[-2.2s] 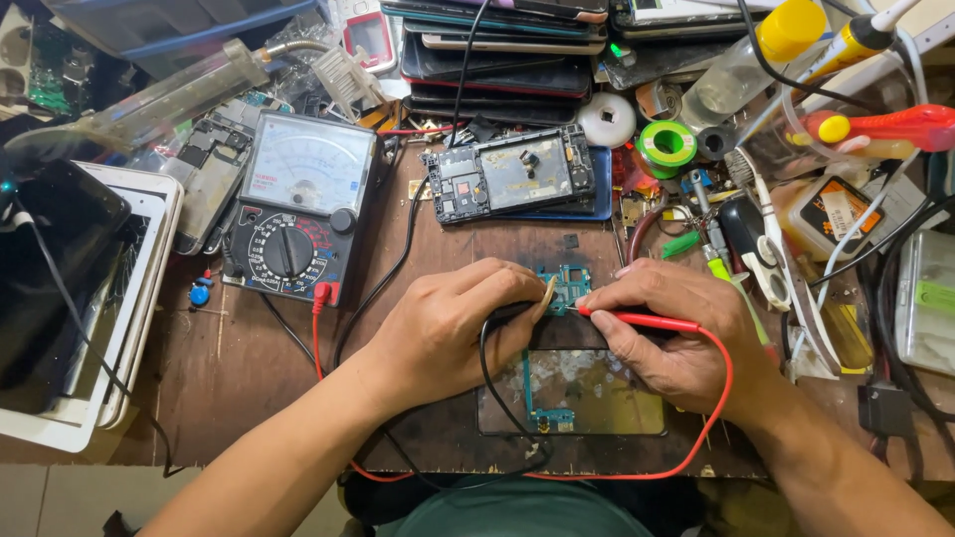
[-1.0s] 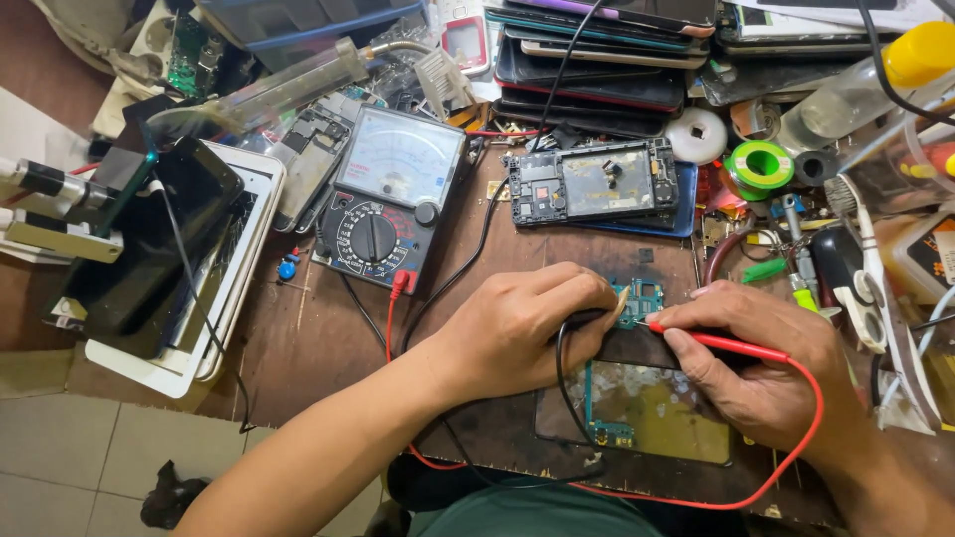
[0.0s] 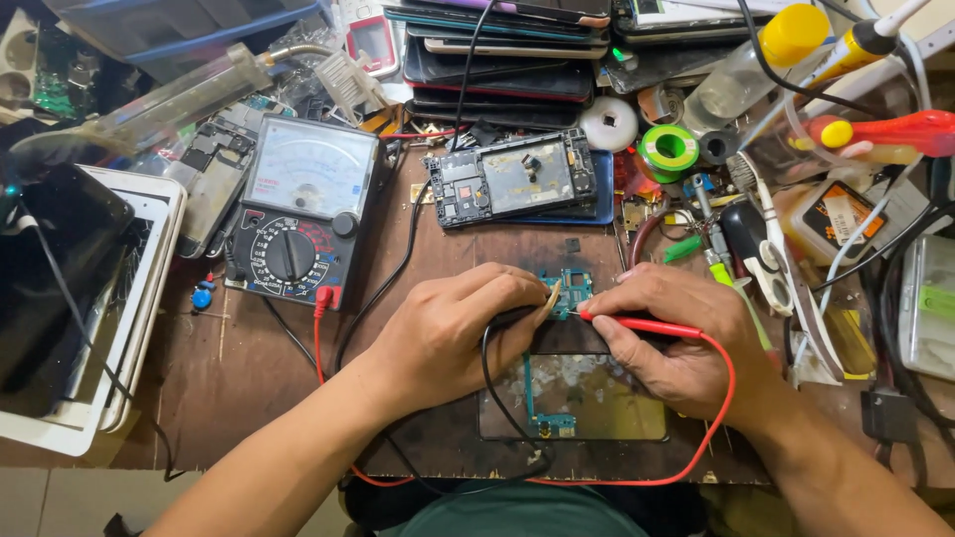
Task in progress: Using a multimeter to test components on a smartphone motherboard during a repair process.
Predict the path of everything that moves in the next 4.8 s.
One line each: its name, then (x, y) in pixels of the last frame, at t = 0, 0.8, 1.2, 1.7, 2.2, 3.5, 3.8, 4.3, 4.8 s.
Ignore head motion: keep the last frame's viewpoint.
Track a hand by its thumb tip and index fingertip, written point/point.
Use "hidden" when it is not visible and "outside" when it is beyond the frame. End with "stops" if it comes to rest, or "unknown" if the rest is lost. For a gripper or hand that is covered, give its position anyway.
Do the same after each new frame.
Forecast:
red multimeter probe: (642, 324) (641, 325) (642, 323) (641, 323) (641, 324) (688, 319) (707, 315) (665, 320) (642, 335)
black multimeter probe with beige tape: (515, 315) (514, 315) (515, 314) (514, 314) (509, 313) (479, 286) (459, 285) (498, 325) (507, 325)
left hand: (543, 309)/(539, 303) (541, 308)/(538, 302) (542, 310)/(539, 303) (541, 309)/(541, 304) (537, 306)/(539, 299) (500, 276)/(498, 267) (464, 286)/(466, 271) (534, 313)/(526, 305) (535, 314)/(532, 312)
right hand: (602, 317)/(590, 315) (599, 318)/(589, 313) (600, 317)/(590, 313) (600, 317)/(589, 315) (601, 318)/(591, 314) (641, 301)/(637, 284) (661, 285)/(660, 273) (623, 304)/(619, 285) (599, 321)/(593, 311)

